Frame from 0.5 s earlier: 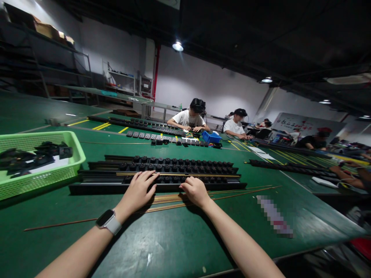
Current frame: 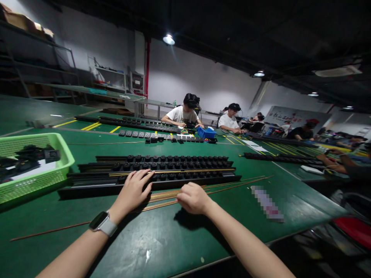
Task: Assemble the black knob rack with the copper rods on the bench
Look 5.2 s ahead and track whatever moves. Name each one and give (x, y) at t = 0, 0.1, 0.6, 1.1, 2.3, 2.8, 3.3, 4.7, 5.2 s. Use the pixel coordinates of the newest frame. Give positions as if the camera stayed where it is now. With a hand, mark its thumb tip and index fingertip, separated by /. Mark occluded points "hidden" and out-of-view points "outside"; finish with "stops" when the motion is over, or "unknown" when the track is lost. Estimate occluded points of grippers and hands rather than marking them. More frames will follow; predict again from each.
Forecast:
green plastic basket of black parts: (28, 166) (28, 166) (28, 166) (28, 166) outside (13, 158) (24, 152) stops
black knob rack with copper rods: (159, 175) (159, 175) (159, 175) (159, 175) (159, 175) (159, 175) (159, 175) (154, 176) (146, 177)
left hand: (151, 183)/(155, 172) (151, 183)/(155, 172) (152, 183)/(156, 171) (154, 184)/(155, 171) (33, 184)/(34, 173) unknown
right hand: (176, 201)/(177, 200) (192, 179)/(189, 173) (193, 179)/(193, 165) (195, 178)/(194, 166) (196, 178)/(194, 168) (196, 178)/(193, 167) (238, 158)/(236, 155) (227, 164)/(226, 161) (220, 163)/(219, 160)

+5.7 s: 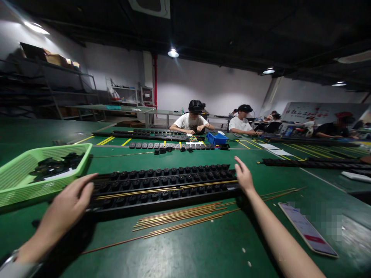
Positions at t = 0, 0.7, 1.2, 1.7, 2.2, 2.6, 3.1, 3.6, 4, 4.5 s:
right hand: (234, 165)/(233, 159) (195, 198)/(192, 181) (192, 199)/(189, 183) (194, 199)/(191, 182) (198, 198)/(195, 181) (201, 198)/(198, 181) (204, 195)/(202, 180) (206, 195)/(205, 180) (209, 196)/(208, 179) (213, 195)/(212, 178)

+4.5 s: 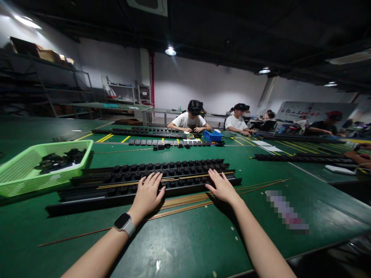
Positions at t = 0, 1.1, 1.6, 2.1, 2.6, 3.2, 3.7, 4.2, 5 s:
right hand: (207, 185)/(207, 170) (195, 189)/(194, 172) (190, 189)/(189, 173) (186, 190)/(184, 174) (184, 191)/(182, 175) (189, 189)/(187, 173) (193, 188)/(192, 172) (197, 186)/(196, 171) (202, 185)/(202, 170)

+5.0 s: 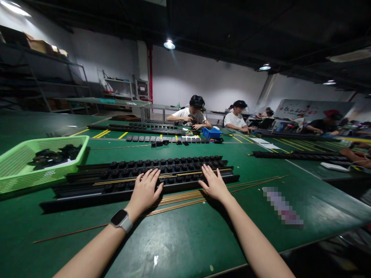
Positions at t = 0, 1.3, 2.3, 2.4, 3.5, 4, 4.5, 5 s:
right hand: (200, 181)/(201, 167) (206, 181)/(209, 166) (196, 183)/(194, 168) (194, 184)/(192, 170) (181, 189)/(180, 171) (182, 187)/(181, 170) (185, 185)/(184, 169) (189, 182)/(189, 168)

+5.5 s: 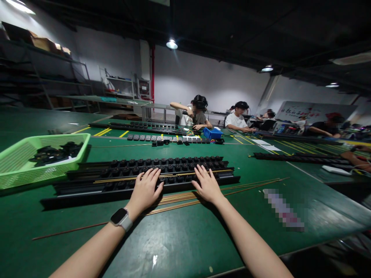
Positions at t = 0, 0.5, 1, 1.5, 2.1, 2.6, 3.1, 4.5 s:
right hand: (193, 182)/(194, 166) (196, 180)/(198, 166) (198, 180)/(201, 166) (201, 178)/(205, 166) (204, 177)/(209, 165) (202, 180)/(208, 166) unknown

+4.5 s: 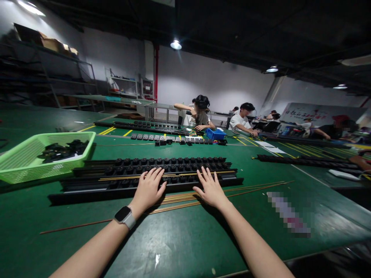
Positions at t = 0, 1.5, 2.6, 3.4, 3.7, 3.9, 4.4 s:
right hand: (194, 187)/(197, 170) (187, 190)/(188, 172) (186, 187)/(186, 171) (192, 185)/(191, 170) (195, 182)/(196, 168) (197, 181)/(197, 168) (200, 181)/(202, 168)

